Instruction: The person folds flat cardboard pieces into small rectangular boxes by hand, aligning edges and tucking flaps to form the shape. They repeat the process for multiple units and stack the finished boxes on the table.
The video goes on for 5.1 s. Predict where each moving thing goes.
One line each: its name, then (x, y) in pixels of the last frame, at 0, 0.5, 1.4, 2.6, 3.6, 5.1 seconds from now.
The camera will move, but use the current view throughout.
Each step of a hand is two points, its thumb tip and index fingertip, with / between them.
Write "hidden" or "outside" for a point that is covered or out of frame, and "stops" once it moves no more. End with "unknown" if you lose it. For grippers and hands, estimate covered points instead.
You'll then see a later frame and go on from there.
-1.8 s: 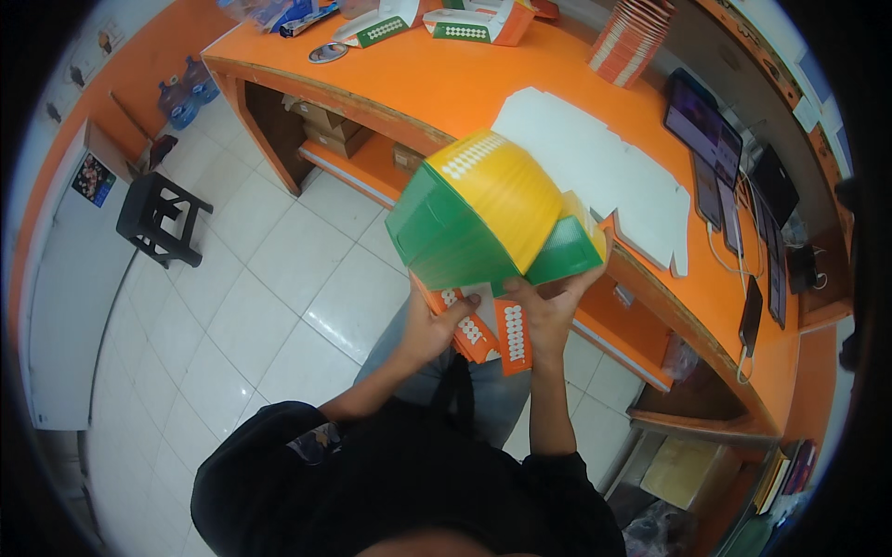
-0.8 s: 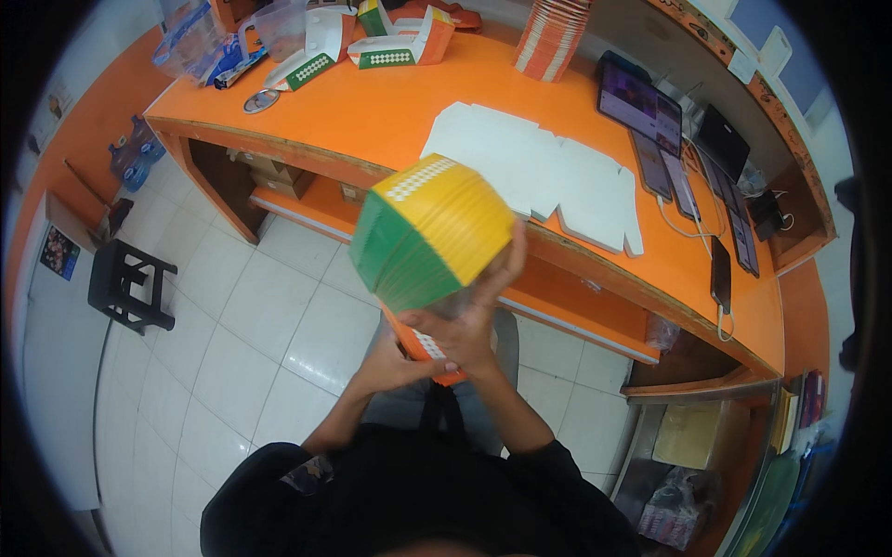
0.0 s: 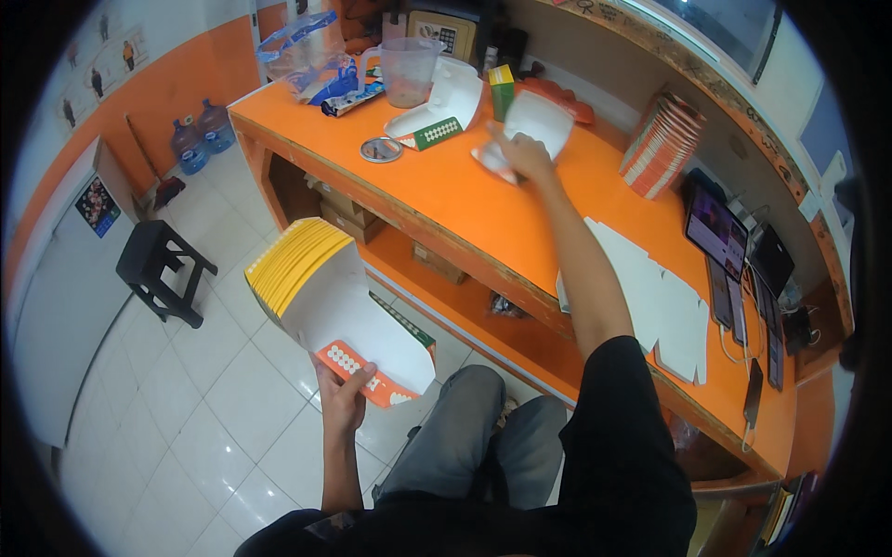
stack of nested cardboard boxes: (334, 306) (387, 308) (427, 315) (546, 362) (502, 343) (459, 371)
left hand: (372, 367)/(335, 329) (410, 376)/(377, 331) (447, 387)/(415, 345) (507, 424)/(481, 372) (494, 416)/(475, 372) (428, 355)/(429, 338)
right hand: (483, 139)/(512, 148) (497, 167)/(546, 125) (537, 193)/(529, 165) (520, 462)/(539, 407) (519, 428)/(533, 389) (491, 455)/(524, 392)

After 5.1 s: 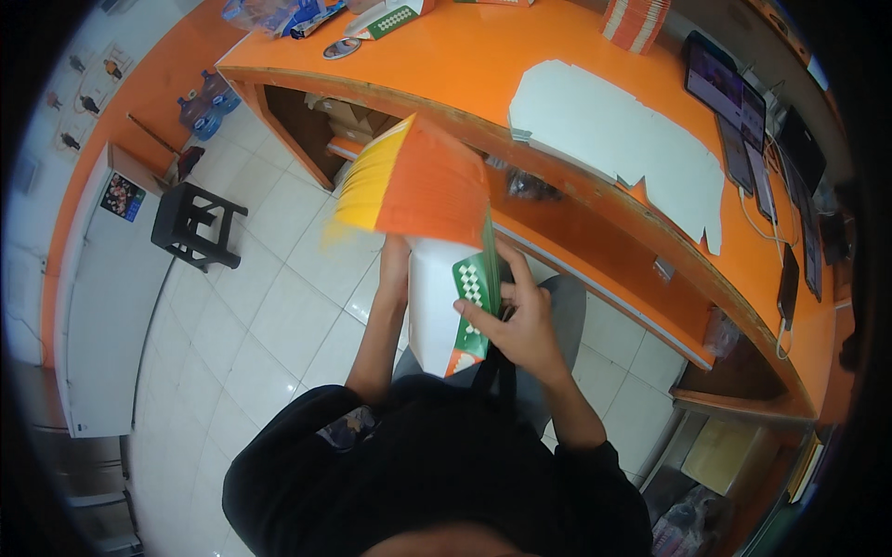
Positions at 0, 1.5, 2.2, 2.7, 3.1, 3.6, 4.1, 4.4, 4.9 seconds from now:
stack of nested cardboard boxes: (432, 223) (391, 230) (444, 305) (438, 317) (445, 335) (474, 332) (472, 349) (469, 337) (483, 330)
folded cardboard box: (386, 18) (386, 18) (386, 18) (386, 18) (386, 18) (386, 18) (386, 18) (386, 18) (413, 2)
left hand: (404, 214)/(413, 203) (400, 227)/(396, 213) (424, 218)/(448, 223) (428, 246)/(455, 262) (445, 257)/(448, 254) (452, 253)/(467, 260) (479, 272)/(479, 275) (444, 274)/(453, 275) (455, 273)/(463, 274)
right hand: (464, 307)/(496, 236) (445, 352)/(495, 245) (474, 289)/(508, 228) (483, 272)/(504, 259) (477, 282)/(495, 264) (500, 267)/(501, 261) (479, 308)/(519, 280) (469, 228)/(477, 205) (371, 41)/(396, 28)

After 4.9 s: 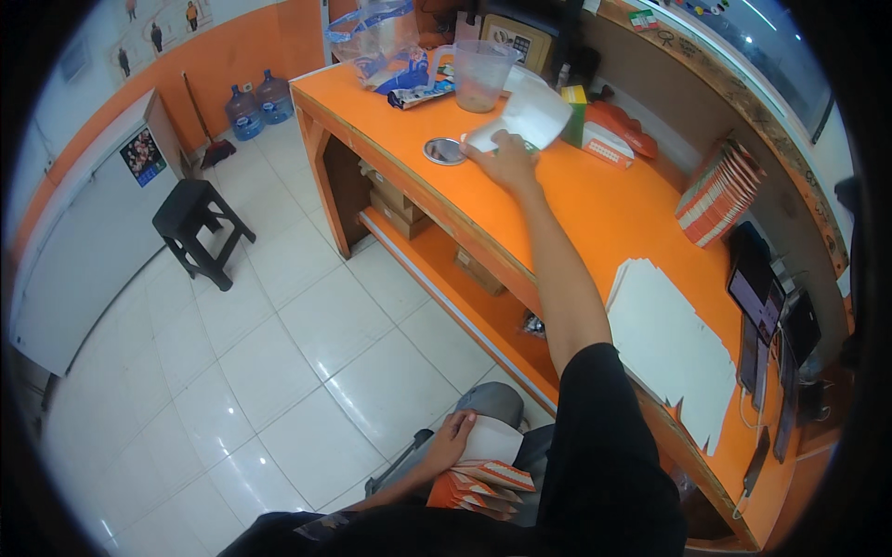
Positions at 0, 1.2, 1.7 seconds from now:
stack of nested cardboard boxes: (481, 471) (469, 509) (478, 502)
folded cardboard box: (521, 120) (506, 471) (493, 455)
left hand: (470, 414)/(473, 413) (475, 428)/(479, 422) (461, 446)/(468, 415)
right hand: (468, 146)/(494, 140) (533, 507)/(527, 500) (509, 503)/(504, 484)

